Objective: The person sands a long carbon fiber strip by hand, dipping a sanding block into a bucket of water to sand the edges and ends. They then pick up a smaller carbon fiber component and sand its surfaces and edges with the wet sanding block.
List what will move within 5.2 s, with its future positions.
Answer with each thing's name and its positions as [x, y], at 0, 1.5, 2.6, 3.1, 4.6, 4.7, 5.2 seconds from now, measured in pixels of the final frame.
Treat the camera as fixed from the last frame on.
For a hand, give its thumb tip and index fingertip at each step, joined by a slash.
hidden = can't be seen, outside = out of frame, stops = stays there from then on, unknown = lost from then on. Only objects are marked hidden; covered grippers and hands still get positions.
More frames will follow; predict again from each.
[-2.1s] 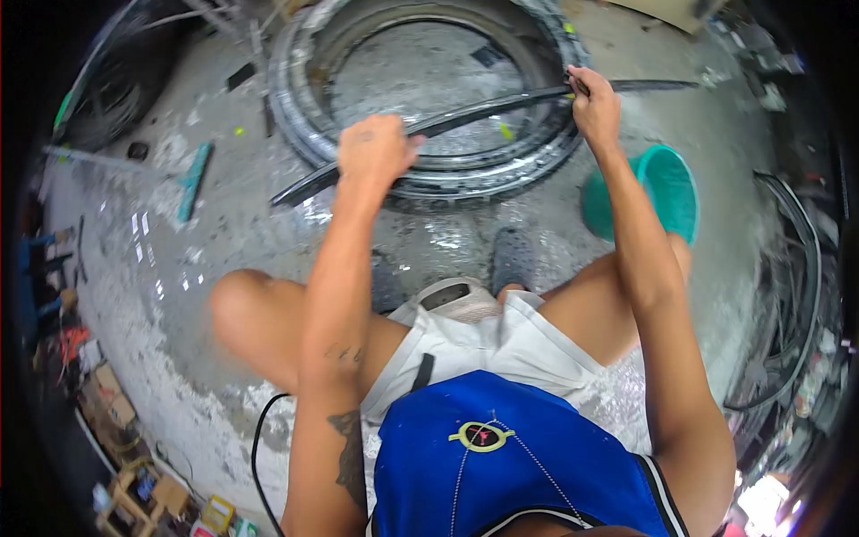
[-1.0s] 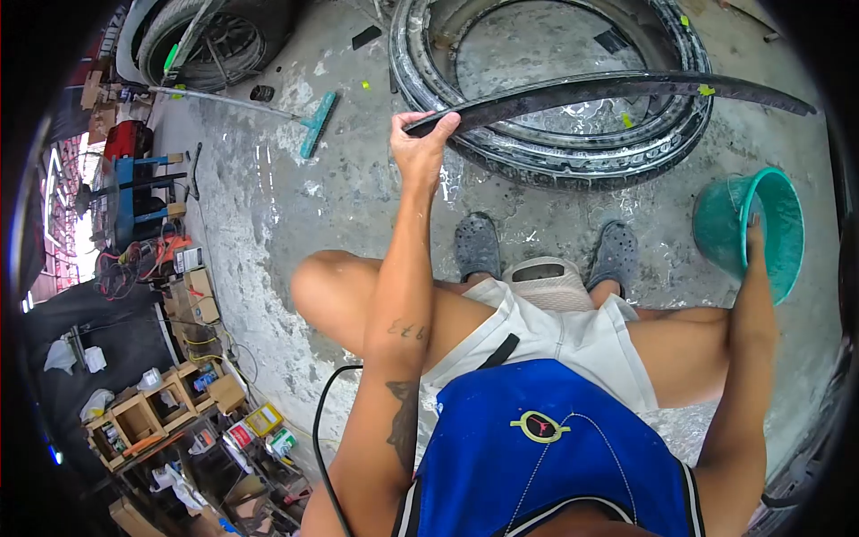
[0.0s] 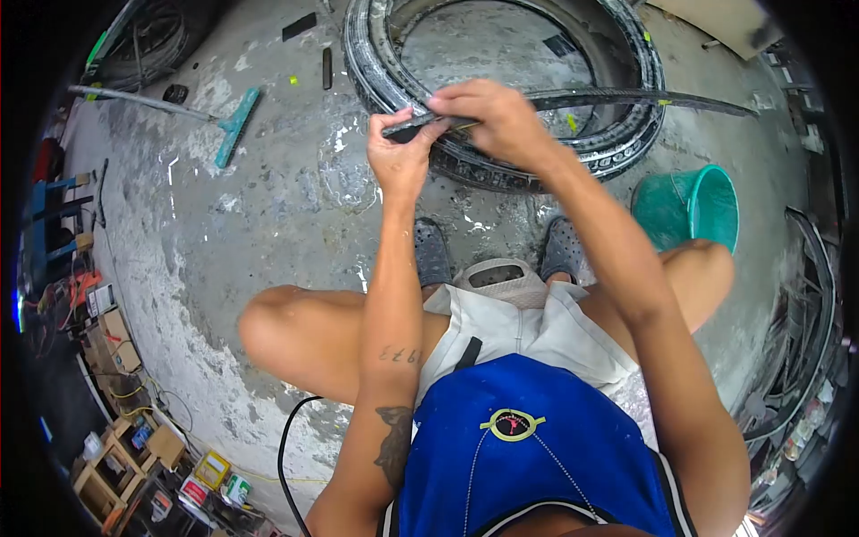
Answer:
long black carbon fiber strip: [580, 97] [572, 98] [585, 102] [599, 99] [577, 94] [585, 89] [589, 90]
black and red sanding block: [460, 121] [400, 141] [465, 131] hidden [628, 89] hidden hidden
left hand: [444, 119]/[409, 113] [421, 119]/[404, 117] [453, 131]/[416, 124] [444, 123]/[414, 118] [447, 112]/[411, 112] stops
right hand: [489, 113]/[447, 95] [424, 137]/[398, 115] [485, 129]/[461, 109] [529, 119]/[505, 96] [626, 88]/[622, 69] [546, 93]/[531, 78] [561, 92]/[541, 70]

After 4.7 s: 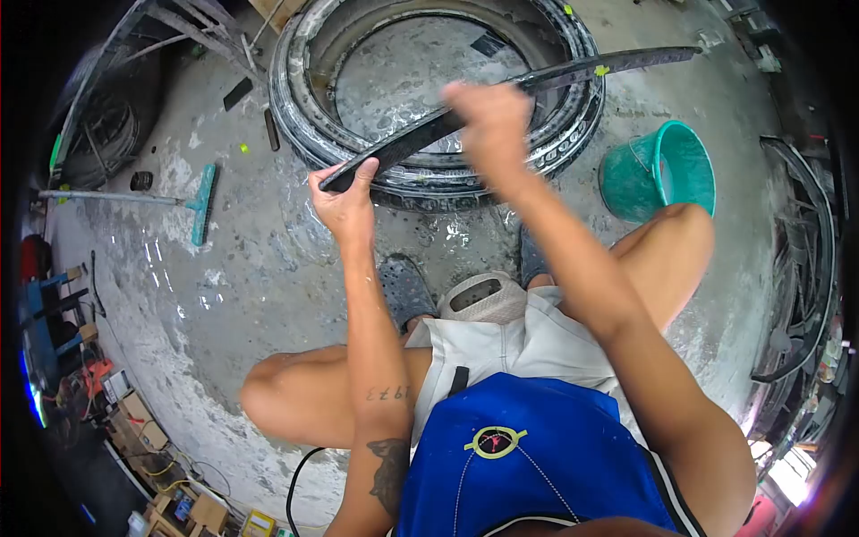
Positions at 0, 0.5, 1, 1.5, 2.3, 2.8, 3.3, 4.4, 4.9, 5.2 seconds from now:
black and red sanding block: hidden hidden hidden [431, 135] [534, 120] [585, 118] [579, 125] hidden hidden [674, 156]
left hand: [373, 154]/[340, 163] [374, 154]/[343, 163] [373, 154]/[340, 162] [372, 153]/[339, 160] [367, 162]/[336, 170] [362, 170]/[332, 175] [364, 173]/[335, 177] [372, 164]/[338, 169] [367, 153]/[336, 162] [366, 145]/[337, 155]
right hand: [464, 107]/[444, 96] [480, 100]/[454, 84] [453, 122]/[423, 107] [451, 128]/[419, 116] [543, 126]/[488, 95] [595, 111]/[558, 70] [583, 119]/[547, 83] [544, 131]/[502, 90] [639, 174]/[641, 174] [666, 152]/[668, 155]

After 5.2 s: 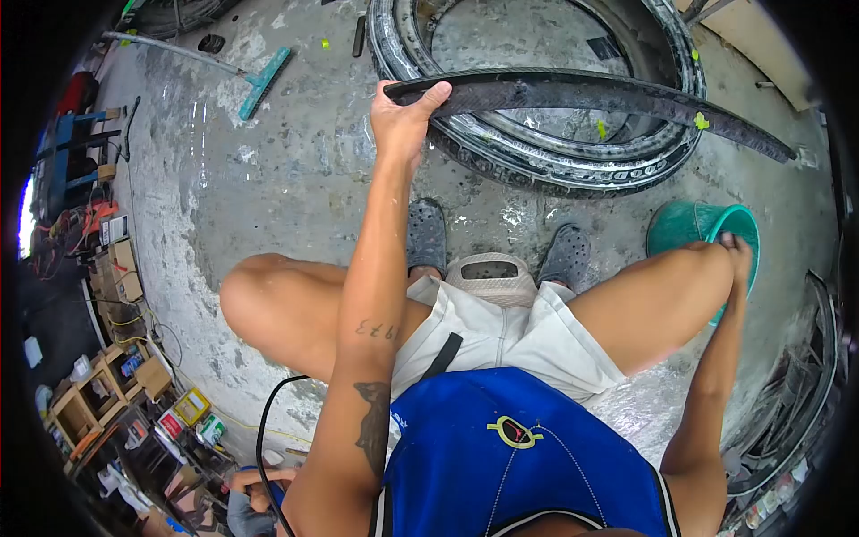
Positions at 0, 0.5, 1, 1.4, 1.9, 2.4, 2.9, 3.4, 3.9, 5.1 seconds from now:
long black carbon fiber strip: [601, 90] [614, 95] [605, 99] [600, 99] [594, 101] [600, 101] [601, 102] [593, 101] [590, 101] [567, 98]
black and red sanding block: [729, 239] [513, 87] [511, 86] [543, 85] [595, 146] [607, 155] [568, 162] [535, 179] [536, 159] [385, 118]
left hand: [450, 82]/[416, 80] [453, 91]/[418, 86] [453, 97]/[420, 89] [454, 97]/[419, 88] [454, 104]/[416, 94] [452, 105]/[418, 98] [454, 104]/[420, 96] [455, 105]/[422, 97] [455, 104]/[422, 95] [449, 100]/[416, 90]
right hand: [724, 231]/[725, 235] [506, 85]/[493, 69] [494, 90]/[488, 75] [522, 88]/[513, 71] [599, 153]/[571, 94] [629, 153]/[579, 93] [563, 158]/[569, 94] [543, 174]/[517, 111] [529, 162]/[540, 93] [384, 120]/[375, 108]

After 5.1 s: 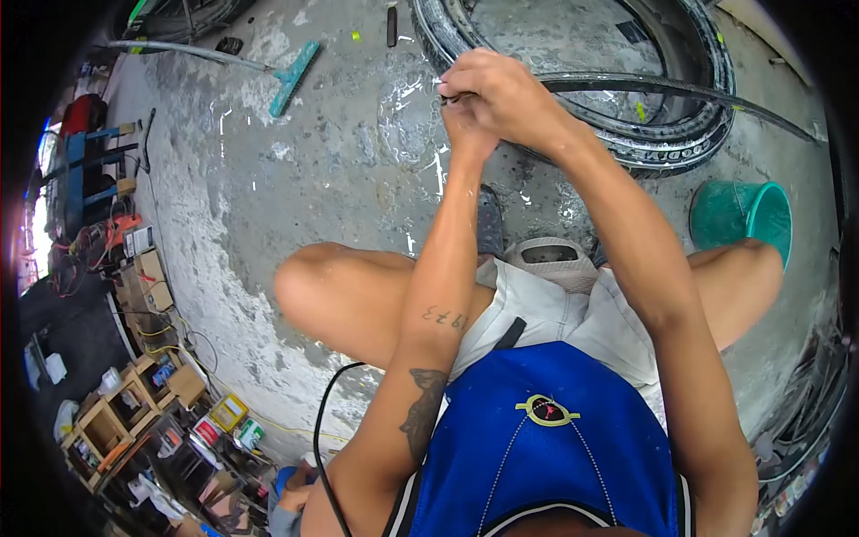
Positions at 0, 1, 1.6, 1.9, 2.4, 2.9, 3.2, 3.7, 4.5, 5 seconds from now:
long black carbon fiber strip: [631, 82] [640, 84] [655, 85] [647, 84] [649, 88] [648, 86] [646, 86] [650, 85] [649, 82] [637, 81]
black and red sanding block: [459, 97] [474, 107] [584, 81] [502, 99] [562, 92] [584, 94] [482, 110] [492, 109] [470, 108] [447, 120]
left hand: [518, 81]/[482, 72] [520, 93]/[492, 82] [531, 90]/[489, 82] [521, 90]/[491, 83] [529, 97]/[489, 86] [531, 96]/[492, 85] [519, 89]/[489, 82] [518, 97]/[491, 82] [505, 87]/[487, 77] [541, 110]/[515, 91]
right hand: [458, 99]/[448, 87] [476, 111]/[455, 100] [565, 81]/[553, 65] [510, 93]/[493, 78] [552, 92]/[530, 72] [571, 93]/[549, 69] [496, 109]/[468, 88] [512, 110]/[485, 88] [479, 107]/[460, 84] [469, 118]/[449, 100]

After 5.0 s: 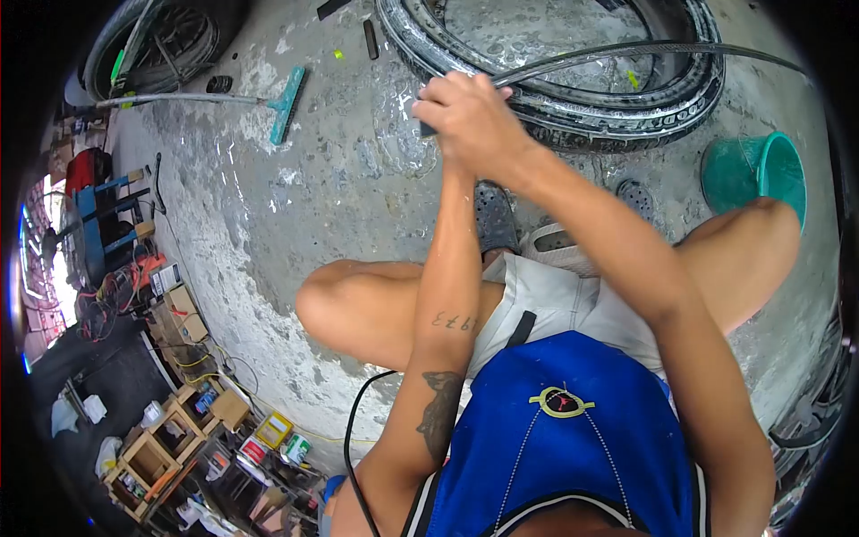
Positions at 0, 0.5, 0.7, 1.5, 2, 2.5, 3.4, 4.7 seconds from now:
long black carbon fiber strip: [612, 50] [632, 48] [627, 50] [635, 54] [634, 59] [637, 47] [642, 43] [624, 47]
black and red sanding block: [428, 128] [457, 112] [627, 50] hidden hidden hidden [675, 38] [517, 74]
left hand: [522, 98]/[493, 84] [495, 88]/[471, 87] [518, 84]/[481, 82] [518, 93]/[476, 90] [510, 98]/[478, 92] [513, 86]/[472, 84] [507, 75]/[470, 77] [513, 77]/[474, 80]
right hand: [448, 121]/[425, 108] [470, 112]/[445, 94] [632, 47]/[613, 31] [508, 99]/[485, 80] [497, 113]/[479, 96] [518, 95]/[489, 74] [666, 23]/[665, 16] [509, 77]/[490, 67]

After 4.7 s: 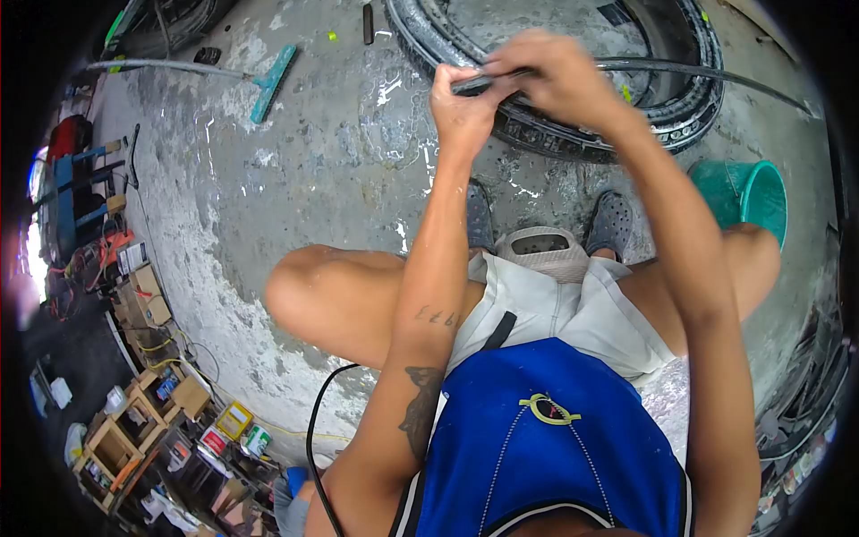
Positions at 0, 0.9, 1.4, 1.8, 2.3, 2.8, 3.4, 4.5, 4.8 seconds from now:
long black carbon fiber strip: [634, 63] [635, 65] [659, 84] [677, 90] [661, 76] [674, 84] [715, 101] [494, 76] [498, 80]
black and red sanding block: [523, 74] [518, 78] [568, 94] [679, 91] [771, 109] [758, 127] [760, 120] [780, 258] [771, 255]
left hand: [517, 77]/[475, 75] [519, 86]/[479, 75] [520, 105]/[494, 90] [513, 106]/[483, 93] [426, 93]/[409, 79] [415, 131]/[388, 77] [681, 65]/[641, 45] [234, 92]/[237, 107] [242, 83]/[246, 115]
right hand: [514, 76]/[498, 63] [511, 77]/[491, 66] [578, 95]/[560, 77] [597, 100]/[584, 76] [779, 92]/[768, 78] [775, 114]/[759, 98] [777, 112]/[765, 101] [789, 283]/[778, 231] [778, 276]/[773, 232]

